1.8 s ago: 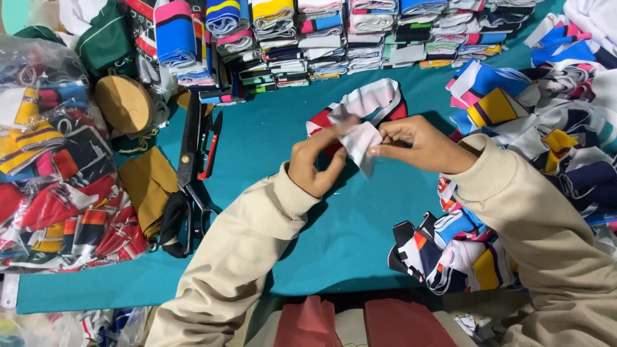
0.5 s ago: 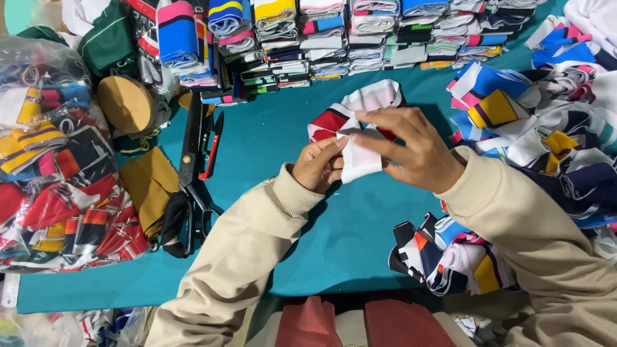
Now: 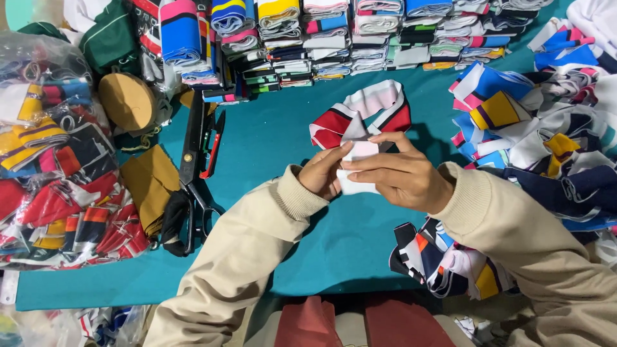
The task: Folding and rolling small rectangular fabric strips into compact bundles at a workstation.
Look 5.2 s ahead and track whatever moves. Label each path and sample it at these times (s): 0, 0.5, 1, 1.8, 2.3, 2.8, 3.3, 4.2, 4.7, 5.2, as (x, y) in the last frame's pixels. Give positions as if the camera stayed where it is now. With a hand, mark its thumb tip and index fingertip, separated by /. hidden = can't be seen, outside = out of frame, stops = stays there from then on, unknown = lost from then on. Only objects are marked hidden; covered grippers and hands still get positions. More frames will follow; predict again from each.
left hand: (351, 143)/(364, 155) (342, 135)/(354, 132) (346, 137)/(362, 137) (345, 138)/(348, 129) (344, 144)/(350, 131) (344, 153)/(353, 144) (340, 139)/(353, 137) (356, 154)/(365, 147) (354, 149)/(346, 167) (341, 137)/(352, 134)
right hand: (369, 167)/(350, 179) (363, 142)/(367, 153) (359, 152)/(360, 143) (361, 150)/(364, 135) (370, 143)/(354, 144) (362, 169)/(352, 175) (360, 170)/(354, 174) (364, 142)/(359, 135) (370, 138)/(370, 139) (368, 163)/(365, 140)

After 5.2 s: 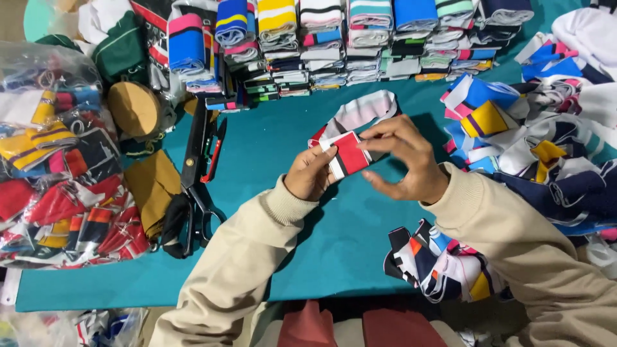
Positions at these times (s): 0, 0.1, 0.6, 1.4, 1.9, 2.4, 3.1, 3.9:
left hand: (338, 145)/(347, 143) (339, 150)/(350, 146) (340, 156)/(352, 154) (336, 150)/(346, 150) (346, 161)/(354, 159) (348, 147)/(345, 163) (338, 154)/(342, 156) (342, 164)/(345, 164)
right hand: (362, 169)/(359, 147) (363, 165)/(352, 152) (365, 159)/(344, 165) (353, 171)/(344, 167) (358, 158)/(357, 142) (357, 155)/(359, 145) (362, 155)/(335, 166) (352, 176)/(340, 179)

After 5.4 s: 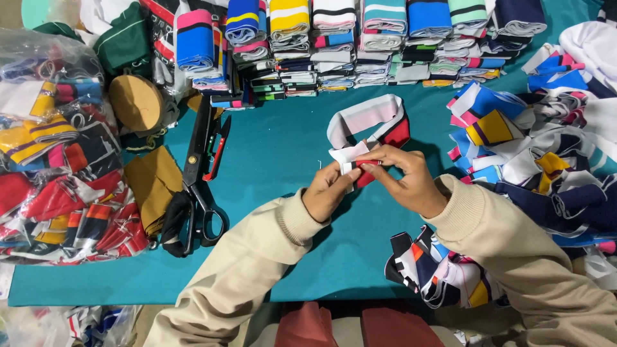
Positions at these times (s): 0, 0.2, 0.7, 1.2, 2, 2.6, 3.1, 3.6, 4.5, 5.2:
left hand: (349, 146)/(361, 148) (348, 152)/(357, 146) (337, 146)/(349, 131) (342, 156)/(352, 145) (335, 147)/(360, 144) (344, 149)/(355, 137) (349, 153)/(362, 144) (348, 156)/(354, 160) (353, 154)/(362, 146) (344, 151)/(354, 148)
right hand: (362, 163)/(351, 158) (362, 166)/(357, 149) (364, 166)/(358, 160) (365, 168)/(349, 172) (367, 163)/(354, 154) (366, 160)/(368, 143) (357, 169)/(355, 164) (361, 172)/(345, 176) (364, 166)/(359, 142) (357, 167)/(345, 169)

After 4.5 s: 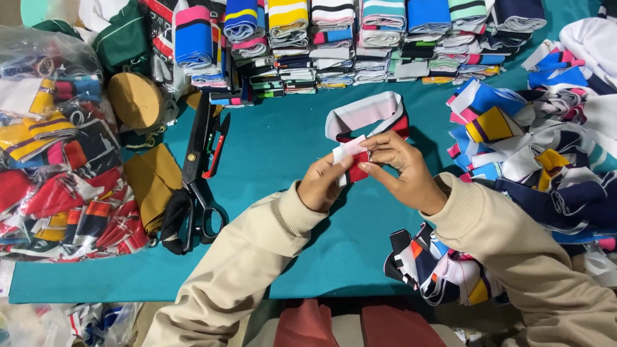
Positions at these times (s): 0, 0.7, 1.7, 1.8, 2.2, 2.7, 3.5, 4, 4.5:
left hand: (353, 153)/(362, 145) (344, 150)/(353, 147) (349, 152)/(359, 144) (367, 166)/(367, 139) (340, 149)/(343, 131) (339, 144)/(342, 126) (346, 147)/(362, 147) (357, 158)/(361, 143) (338, 152)/(347, 141)
right hand: (363, 164)/(359, 141) (357, 166)/(345, 167) (363, 162)/(354, 151) (364, 162)/(358, 148) (360, 170)/(363, 150) (365, 160)/(361, 159) (357, 181)/(346, 187) (368, 159)/(364, 144) (358, 172)/(359, 154)

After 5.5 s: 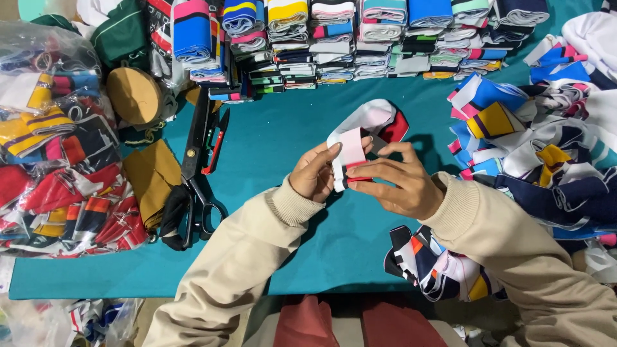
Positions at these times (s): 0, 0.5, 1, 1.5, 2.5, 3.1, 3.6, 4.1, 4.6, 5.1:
red, white and pink fabric strip: (353, 145) (364, 141) (353, 144) (356, 144) (354, 151) (351, 145) (353, 151) (343, 159) (353, 155) (345, 153)
left hand: (345, 143)/(359, 136) (366, 171)/(364, 137) (345, 153)/(351, 136) (340, 152)/(350, 146) (355, 151)/(355, 128) (350, 154)/(353, 144) (350, 158)/(358, 148) (339, 138)/(361, 134) (356, 151)/(365, 135) (342, 144)/(355, 140)
right hand: (362, 179)/(352, 188) (370, 155)/(367, 158) (359, 173)/(351, 167) (365, 169)/(347, 176) (370, 150)/(370, 143) (365, 158)/(345, 163) (363, 173)/(352, 178) (357, 176)/(348, 175) (363, 163)/(359, 148) (358, 169)/(358, 146)

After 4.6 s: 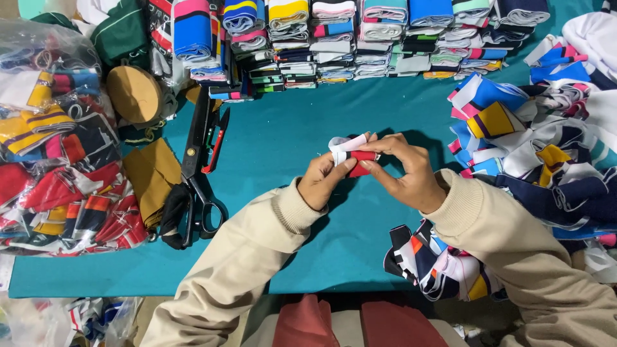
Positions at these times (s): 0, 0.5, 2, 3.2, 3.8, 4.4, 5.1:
left hand: (357, 151)/(366, 135) (343, 144)/(355, 140) (347, 143)/(363, 135) (347, 143)/(365, 138) (352, 153)/(362, 155) (348, 139)/(368, 141) (341, 147)/(355, 139)
right hand: (364, 162)/(360, 148) (358, 169)/(359, 146) (361, 169)/(357, 144) (368, 170)/(357, 168) (364, 161)/(365, 142) (366, 164)/(360, 169) (369, 159)/(370, 154)

